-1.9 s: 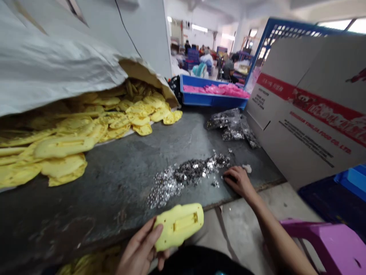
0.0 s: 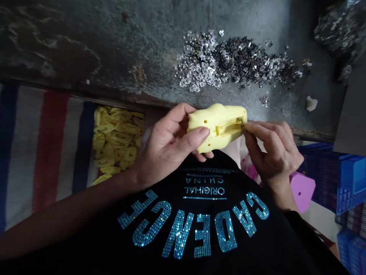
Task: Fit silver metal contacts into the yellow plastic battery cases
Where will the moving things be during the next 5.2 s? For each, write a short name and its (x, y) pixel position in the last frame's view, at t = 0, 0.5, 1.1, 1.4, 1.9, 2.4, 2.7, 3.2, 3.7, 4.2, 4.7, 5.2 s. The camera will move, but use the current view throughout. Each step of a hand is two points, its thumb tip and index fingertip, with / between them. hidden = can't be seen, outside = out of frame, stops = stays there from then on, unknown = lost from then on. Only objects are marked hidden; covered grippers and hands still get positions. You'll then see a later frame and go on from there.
yellow plastic battery case: (217, 128) (216, 125) (223, 132) (221, 133) (229, 139) (243, 170) (242, 170) (215, 119) (204, 122) (182, 113) (195, 126) (201, 131)
left hand: (209, 135)/(204, 124) (205, 131)/(201, 124) (221, 153)/(209, 136) (222, 150)/(209, 133) (227, 170)/(221, 146) (228, 214)/(255, 147) (225, 213)/(256, 153) (202, 123)/(196, 120) (194, 150)/(192, 109) (167, 108)/(168, 94) (182, 121)/(183, 108) (185, 125)/(191, 112)
right hand: (246, 131)/(242, 128) (245, 133)/(238, 128) (248, 123)/(249, 116) (245, 125)/(244, 117) (242, 129)/(241, 119) (256, 150)/(255, 134) (255, 149)/(257, 133) (224, 151)/(225, 132) (213, 134)/(208, 129) (245, 96)/(243, 94) (256, 100)/(253, 103) (255, 100)/(250, 98)

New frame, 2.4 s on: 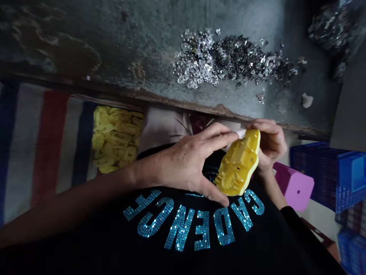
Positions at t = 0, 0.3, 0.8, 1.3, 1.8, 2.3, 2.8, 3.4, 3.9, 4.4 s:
yellow plastic battery case: (238, 163) (238, 163) (212, 113) (201, 117) (179, 108) (192, 121) (198, 126) (198, 125) (204, 124) (206, 130)
small silver metal contact: hidden hidden hidden hidden hidden hidden hidden (249, 98) (232, 113) (221, 127)
left hand: (224, 206)/(250, 140) (222, 205)/(251, 146) (198, 116)/(193, 114) (191, 144)/(189, 105) (164, 103)/(165, 90) (179, 116)/(180, 104) (182, 120)/(189, 107) (186, 120)/(191, 107) (196, 120)/(199, 102) (202, 127)/(205, 106)
right hand: (252, 144)/(250, 128) (251, 143)/(252, 127) (220, 146)/(221, 127) (209, 128)/(205, 124) (242, 93)/(239, 92) (252, 98)/(249, 101) (251, 97)/(246, 96) (248, 105)/(243, 97) (234, 113)/(231, 114) (224, 130)/(219, 129)

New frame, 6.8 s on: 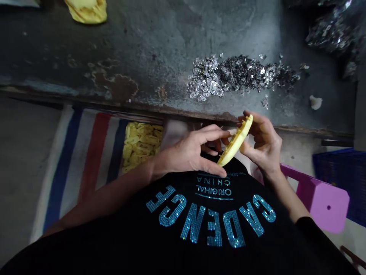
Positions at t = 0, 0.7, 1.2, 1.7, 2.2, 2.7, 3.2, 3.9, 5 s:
yellow plastic battery case: (236, 141) (189, 127) (189, 122) (193, 124) (194, 123) (199, 125) (199, 125) (203, 131) (201, 129)
small silver metal contact: hidden hidden hidden hidden (240, 101) (233, 107) (234, 122) (216, 125) (214, 124)
left hand: (224, 179)/(238, 137) (182, 160)/(181, 112) (182, 148)/(177, 108) (185, 147)/(181, 109) (186, 146)/(185, 109) (191, 144)/(191, 109) (190, 144)/(191, 111) (202, 150)/(201, 115) (199, 146)/(199, 114)
right hand: (235, 140)/(243, 115) (225, 104)/(223, 99) (227, 95)/(227, 99) (228, 97)/(226, 99) (246, 104)/(241, 105) (235, 108)/(232, 108) (237, 122)/(235, 122) (216, 125)/(217, 124) (223, 132)/(209, 130)

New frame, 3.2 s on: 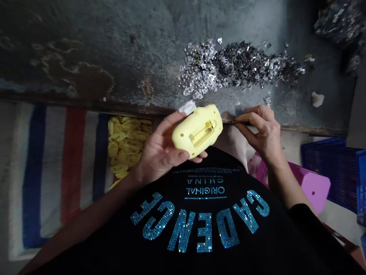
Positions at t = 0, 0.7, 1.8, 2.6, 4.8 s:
yellow plastic battery case: (197, 131) (202, 139) (200, 137) (227, 145) hidden
small silver metal contact: (233, 122) (217, 131) (214, 129) hidden hidden
left hand: (188, 155)/(186, 114) (203, 163)/(198, 117) (200, 161)/(196, 116) (226, 190)/(221, 125) (31, 32)/outside
right hand: (237, 122)/(235, 122) (218, 131)/(218, 128) (224, 138)/(209, 137) (227, 140)/(231, 116) (215, 111)/(207, 103)

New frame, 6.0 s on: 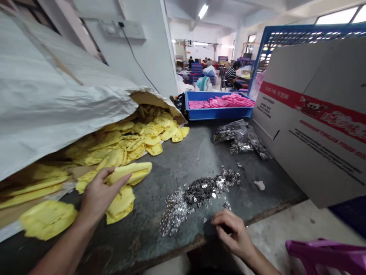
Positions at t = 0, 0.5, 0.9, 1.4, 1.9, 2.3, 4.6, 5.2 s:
yellow plastic battery case: (130, 173) (196, 224) (204, 245) (202, 258) (193, 271) (193, 266) (204, 257) (204, 256)
left hand: (132, 173)/(119, 172) (192, 236)/(183, 217) (187, 251)/(194, 239) (191, 270)/(193, 246) (186, 270)/(188, 254) (186, 263)/(188, 251) (200, 262)/(202, 249) (198, 256)/(194, 248)
right hand: (218, 226)/(213, 227) (203, 238)/(201, 218) (216, 247)/(211, 225) (213, 257)/(211, 239) (237, 208)/(236, 207) (233, 211)/(234, 214) (241, 215)/(238, 214) (243, 214)/(243, 215)

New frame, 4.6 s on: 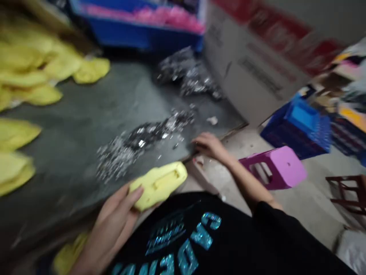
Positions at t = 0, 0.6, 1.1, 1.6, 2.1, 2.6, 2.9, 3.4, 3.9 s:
yellow plastic battery case: (158, 185) (157, 184) (152, 190) (147, 199) (146, 200) (145, 200) (151, 200) (153, 199) (161, 196)
small silver metal contact: hidden (195, 149) (172, 166) (166, 173) (166, 175) (165, 176) (169, 178) (170, 180) hidden
left hand: (150, 188)/(154, 181) (147, 185)/(145, 183) (147, 193)/(138, 194) (141, 200)/(136, 202) (140, 200)/(136, 202) (140, 202)/(135, 203) (149, 209)/(135, 206) (153, 201)/(141, 203) (167, 215)/(152, 207)
right hand: (194, 150)/(192, 149) (196, 148)/(196, 149) (178, 169)/(173, 170) (173, 176)/(166, 181) (175, 177)/(161, 180) (175, 176)/(162, 179) (168, 179)/(166, 171) (167, 183)/(168, 171) (168, 187)/(168, 176)

